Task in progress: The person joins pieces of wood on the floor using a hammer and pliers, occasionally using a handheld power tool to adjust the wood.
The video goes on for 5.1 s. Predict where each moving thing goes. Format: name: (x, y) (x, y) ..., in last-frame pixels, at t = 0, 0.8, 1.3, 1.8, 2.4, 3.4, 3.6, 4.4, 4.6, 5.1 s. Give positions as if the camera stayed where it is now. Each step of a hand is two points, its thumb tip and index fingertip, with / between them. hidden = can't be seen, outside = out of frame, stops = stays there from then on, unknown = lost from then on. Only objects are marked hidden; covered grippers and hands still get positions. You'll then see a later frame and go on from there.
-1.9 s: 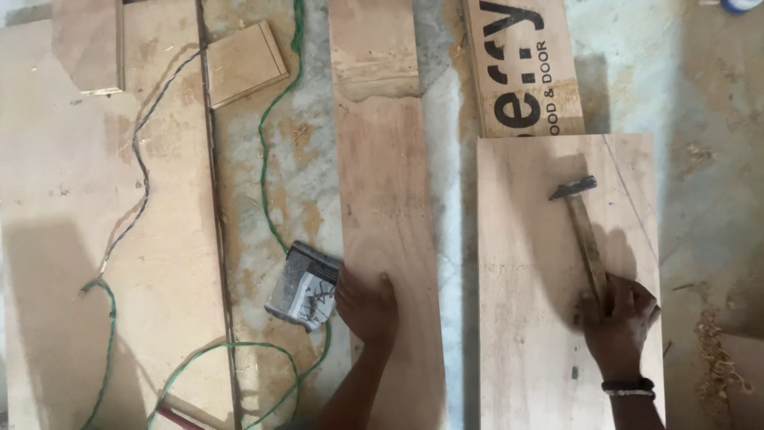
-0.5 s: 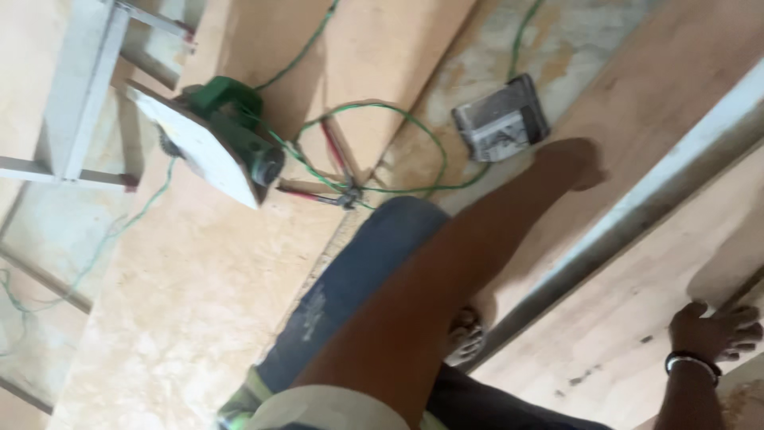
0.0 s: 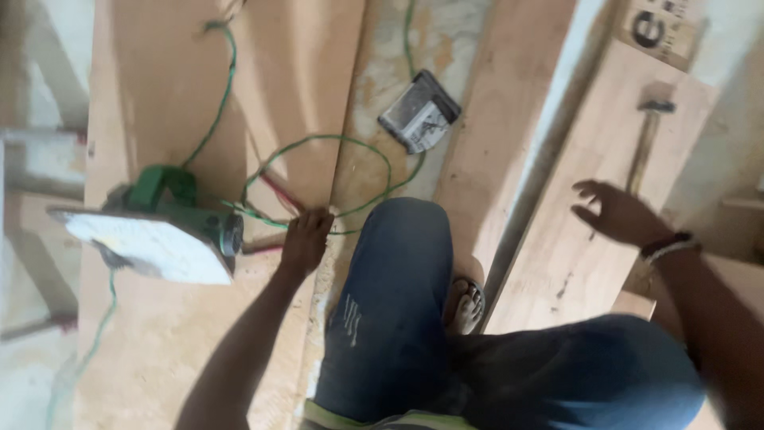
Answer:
red-handled pliers: (284, 215) (324, 136) (424, 19) (454, 89) (582, 95) (505, 74) (508, 75) (519, 78) (517, 99) (532, 31)
left hand: (325, 244)/(332, 217) (288, 137)/(280, 113) (365, 44)/(345, 6) (455, 150)/(465, 144) (568, 94)/(568, 92) (497, 86)/(496, 87) (502, 83)/(510, 77) (509, 73)/(510, 72) (506, 94)/(518, 73) (515, 77)/(509, 41)
right hand: (575, 210)/(579, 188) (632, 199)/(645, 166) (483, 63)/(445, 70) (485, 50)/(459, 89) (724, 40)/(659, 88) (565, 53)/(528, 31) (545, 63)/(517, 58) (527, 74)/(536, 40) (517, 100)/(523, 67) (554, 4)/(535, 16)

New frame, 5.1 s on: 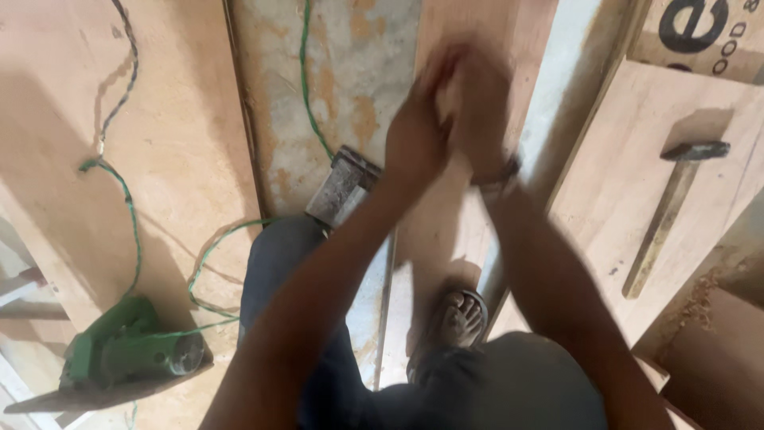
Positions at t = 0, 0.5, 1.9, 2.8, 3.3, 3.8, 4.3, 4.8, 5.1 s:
hammer with wooden handle: (665, 217) (665, 217) (665, 217) (665, 217) (665, 217) (665, 217) (617, 248) (510, 143) (575, 127)
red-handled pliers: (444, 84) hidden (160, 94) stops
left hand: (447, 123)/(432, 70) (450, 132)/(448, 94) (353, 237)/(351, 234) (343, 209)/(343, 206) (349, 206)/(336, 204) (357, 203)/(361, 199) (412, 88)/(408, 85) (391, 60)/(377, 55) (384, 46)/(373, 40)
right hand: (459, 60)/(437, 72) (449, 150)/(447, 103) (454, 163)/(459, 149) (446, 226)/(462, 182) (451, 232)/(468, 184) (633, 259)/(682, 259) (606, 255)/(584, 247) (496, 176)/(490, 181) (523, 163)/(521, 152)

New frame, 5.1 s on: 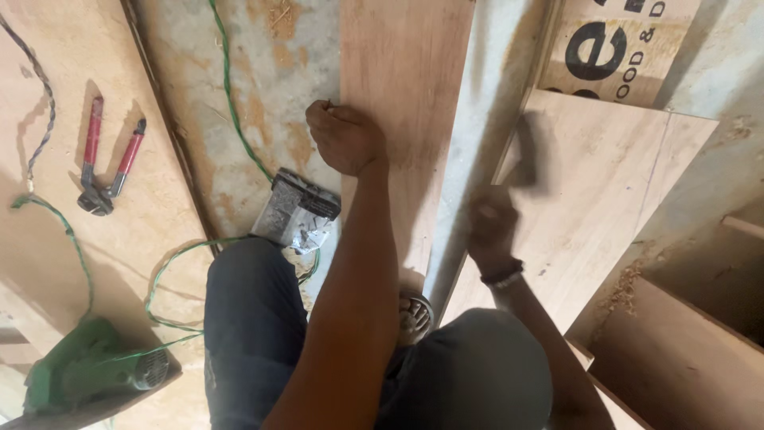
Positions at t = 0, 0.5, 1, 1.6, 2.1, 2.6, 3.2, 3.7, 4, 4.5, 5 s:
hammer with wooden handle: (511, 182) (587, 139) (616, 127) (610, 116) (608, 108) (604, 105) (571, 176) (546, 290) (513, 292) (522, 254) outside
newspaper packet of nails: (296, 211) (296, 211) (300, 199) (243, 101) (210, 44) stops
left hand: (335, 108)/(325, 103) (329, 105)/(323, 102) (313, 194)/(320, 197) (273, 112)/(280, 112) (348, 117)/(346, 119) (424, 108)/(415, 96) (440, 136)/(438, 123) (379, 82)/(382, 76) outside outside outside
right hand: (474, 207)/(471, 197) (562, 152)/(557, 162) (586, 136)/(580, 148) (580, 133)/(581, 153) (580, 125)/(575, 133) (582, 123)/(575, 135) (551, 180)/(541, 190) (528, 312)/(526, 321) (496, 318)/(493, 318) (525, 286)/(527, 299) outside

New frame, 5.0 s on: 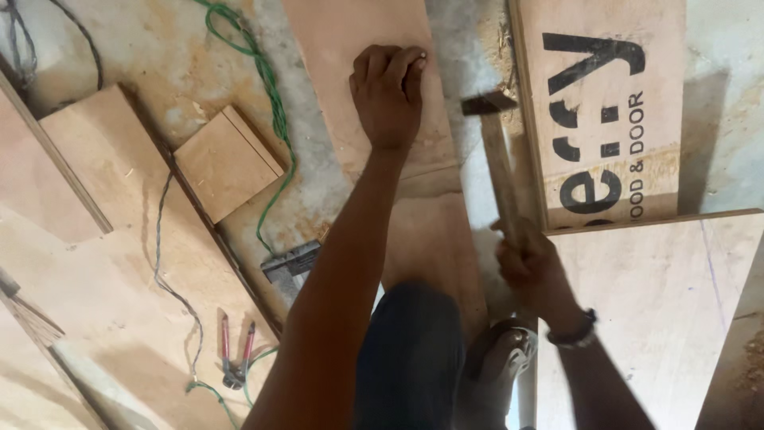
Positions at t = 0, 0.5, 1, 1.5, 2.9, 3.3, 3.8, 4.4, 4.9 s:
hammer with wooden handle: (504, 185) (460, 176) (419, 168) (379, 160) (311, 33) (328, 37) (349, 33) (327, 47) (320, 3)
left hand: (419, 60)/(418, 56) (486, 112)/(487, 106) (309, 44)/(309, 38) outside outside outside outside (340, 108)/(294, 64) (336, 105)/(290, 63)
right hand: (514, 232)/(494, 227) (418, 242)/(423, 227) (383, 232)/(396, 217) (364, 209)/(375, 192) (322, 98)/(331, 57) (333, 106)/(344, 77) (354, 113)/(354, 88) (342, 115)/(336, 94) (338, 106)/(329, 99)

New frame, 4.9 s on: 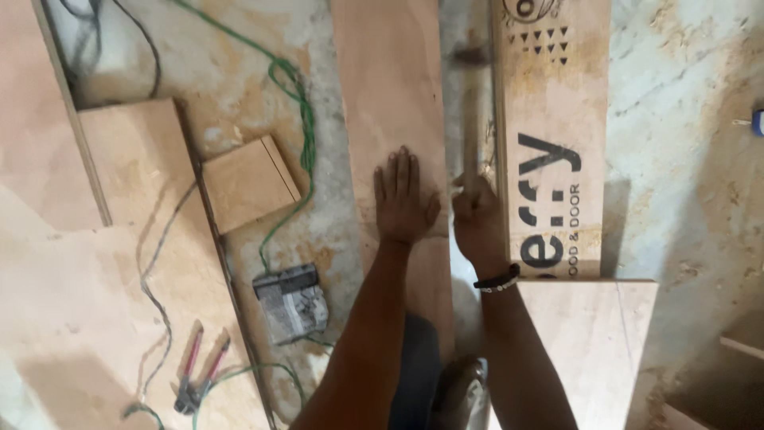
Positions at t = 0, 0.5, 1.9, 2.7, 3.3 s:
hammer with wooden handle: (472, 134) (543, 130) (528, 118) (536, 123) hidden
newspaper packet of nails: (291, 303) (291, 303) (303, 296) (209, 112) hidden
left hand: (434, 192)/(409, 156) (434, 196)/(409, 160) (293, 306)/(299, 306) (250, 147)/(234, 136) (216, 374)/(176, 367)
right hand: (463, 197)/(457, 191) (525, 167)/(522, 159) (516, 165)/(509, 161) (519, 165)/(511, 162) (510, 146)/(503, 153)

